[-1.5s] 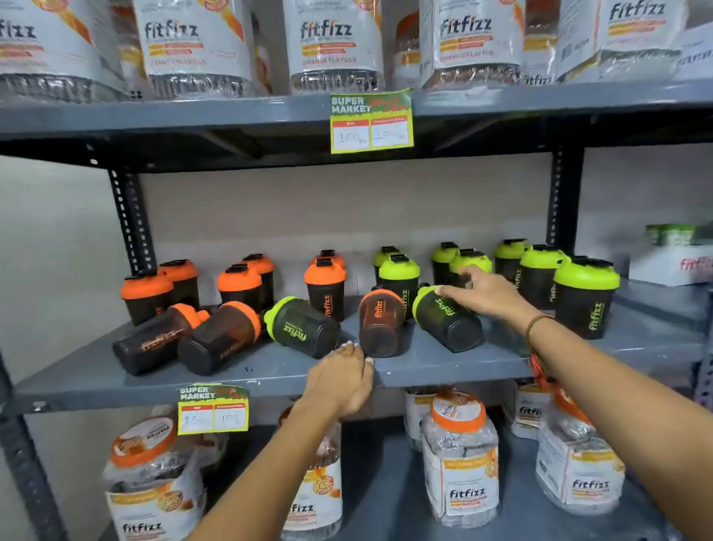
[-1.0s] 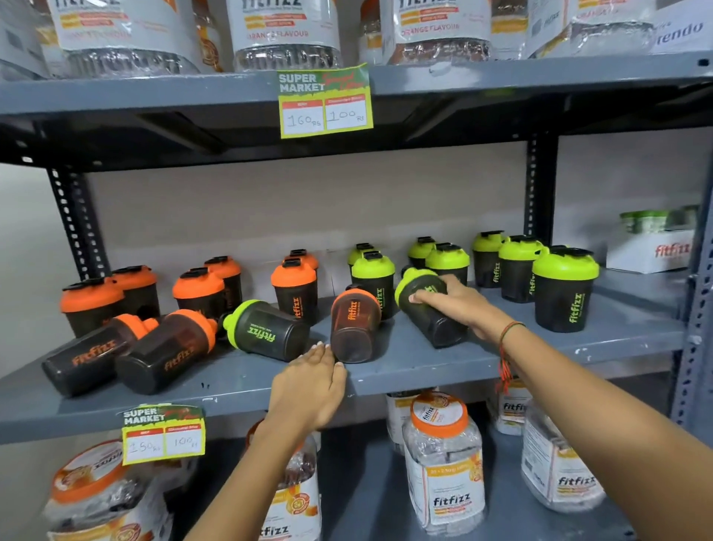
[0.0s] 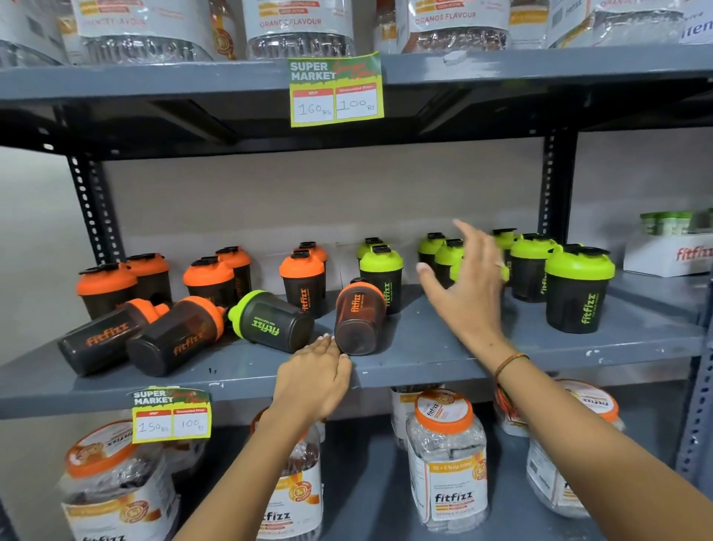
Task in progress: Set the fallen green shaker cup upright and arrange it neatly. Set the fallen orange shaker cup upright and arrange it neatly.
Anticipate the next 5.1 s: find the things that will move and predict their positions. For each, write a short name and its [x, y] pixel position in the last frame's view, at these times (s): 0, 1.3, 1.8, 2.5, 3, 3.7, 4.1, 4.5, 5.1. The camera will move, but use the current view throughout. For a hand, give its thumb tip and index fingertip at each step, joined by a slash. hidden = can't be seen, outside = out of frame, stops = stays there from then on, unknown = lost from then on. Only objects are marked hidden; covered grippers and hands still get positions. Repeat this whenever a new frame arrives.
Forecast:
black shaker cup with orange lid: [359, 318] [333, 302] stops
black shaker cup with green lid: [271, 321] [271, 321] [262, 324] [283, 227] [411, 296] [406, 301] stops
black shaker cup with orange lid: [176, 336] [176, 336] [176, 336] [176, 336] [176, 336] [176, 336] [176, 336] [170, 335] [186, 301]
left hand: [343, 352]/[339, 338] [238, 364]/[234, 351] [234, 368]/[230, 357] [236, 367]/[232, 354] [236, 367]/[230, 354] [232, 365]/[232, 349] [104, 420]/[129, 396] [46, 368]/[53, 379] [60, 365]/[72, 348]
right hand: [423, 264]/[457, 226] [317, 309]/[343, 261] [235, 303]/[239, 270] [257, 244]/[293, 192] [387, 291]/[434, 262] [372, 303]/[418, 269] [176, 329]/[222, 296] [141, 305]/[222, 305] [161, 297]/[220, 268]

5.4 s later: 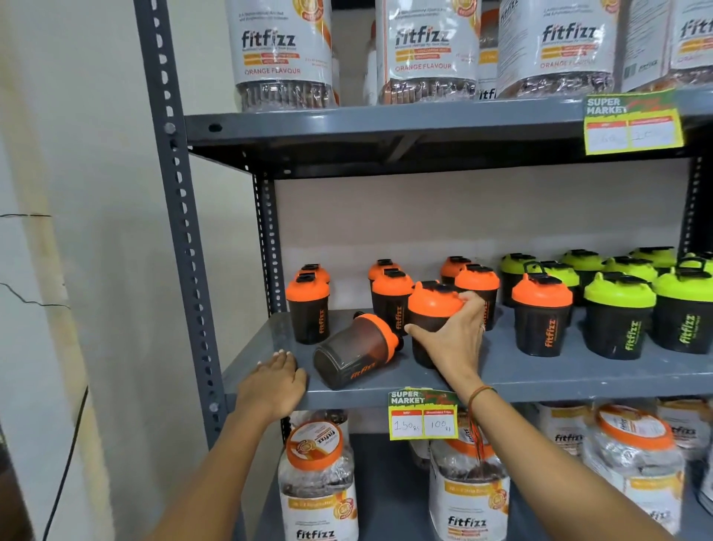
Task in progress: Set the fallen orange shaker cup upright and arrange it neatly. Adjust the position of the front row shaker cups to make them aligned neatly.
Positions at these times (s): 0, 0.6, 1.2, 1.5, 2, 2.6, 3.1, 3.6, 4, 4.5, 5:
black shaker cup with orange lid: [435, 323] [435, 319] [435, 319] [435, 319] [435, 319] [416, 328] [413, 330] [409, 331] stops
black shaker cup with orange lid: [356, 350] [338, 352] [330, 330] [322, 330] [321, 334] [308, 335] stops
left hand: [302, 366]/[292, 350] [295, 368]/[286, 350] [291, 367]/[284, 350] [293, 365]/[287, 350] [326, 366]/[289, 332] [327, 369]/[301, 345] [322, 369]/[299, 346] [322, 371]/[299, 345] [323, 365]/[273, 341] [568, 366]/[518, 317] [576, 350]/[532, 325]
right hand: [405, 328]/[457, 298] [366, 354]/[336, 306] [334, 341]/[315, 341] [315, 357]/[297, 346] [426, 317]/[465, 255] [407, 357]/[416, 321] [399, 353]/[415, 314] [395, 355]/[419, 325] [407, 345]/[432, 303] [597, 311]/[652, 277] [609, 343]/[619, 309]

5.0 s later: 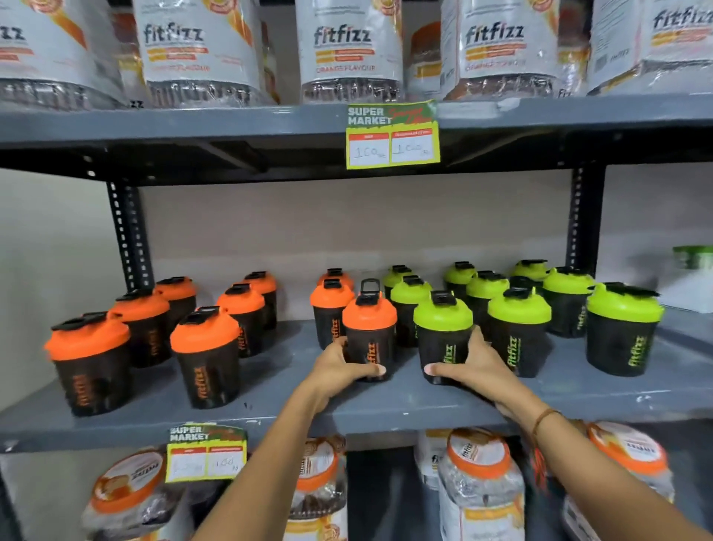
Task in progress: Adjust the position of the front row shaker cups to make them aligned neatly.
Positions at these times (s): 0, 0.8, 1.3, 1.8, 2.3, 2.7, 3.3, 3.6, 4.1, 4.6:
black shaker cup with orange lid: [370, 336] [335, 350] stops
black shaker cup with green lid: [443, 337] [439, 345] [439, 345] [426, 348] [426, 348] [426, 348] [426, 348] [426, 348] [439, 343] [442, 342]
left hand: [388, 376]/[367, 346] [354, 388]/[325, 356] [345, 400]/[322, 358] [302, 380]/[300, 361] [301, 380]/[302, 358] [301, 378]/[302, 354] [298, 376]/[300, 360] [289, 351]/[276, 321] [465, 378]/[398, 336] [476, 378]/[429, 358]
right hand: [425, 368]/[452, 329] [428, 382]/[443, 333] [432, 366]/[458, 311] [388, 247]/[384, 228] [328, 303]/[329, 275] [329, 307]/[324, 279] [340, 264]/[351, 227] [452, 217]/[460, 195] [497, 346]/[540, 306] [525, 362]/[534, 317]

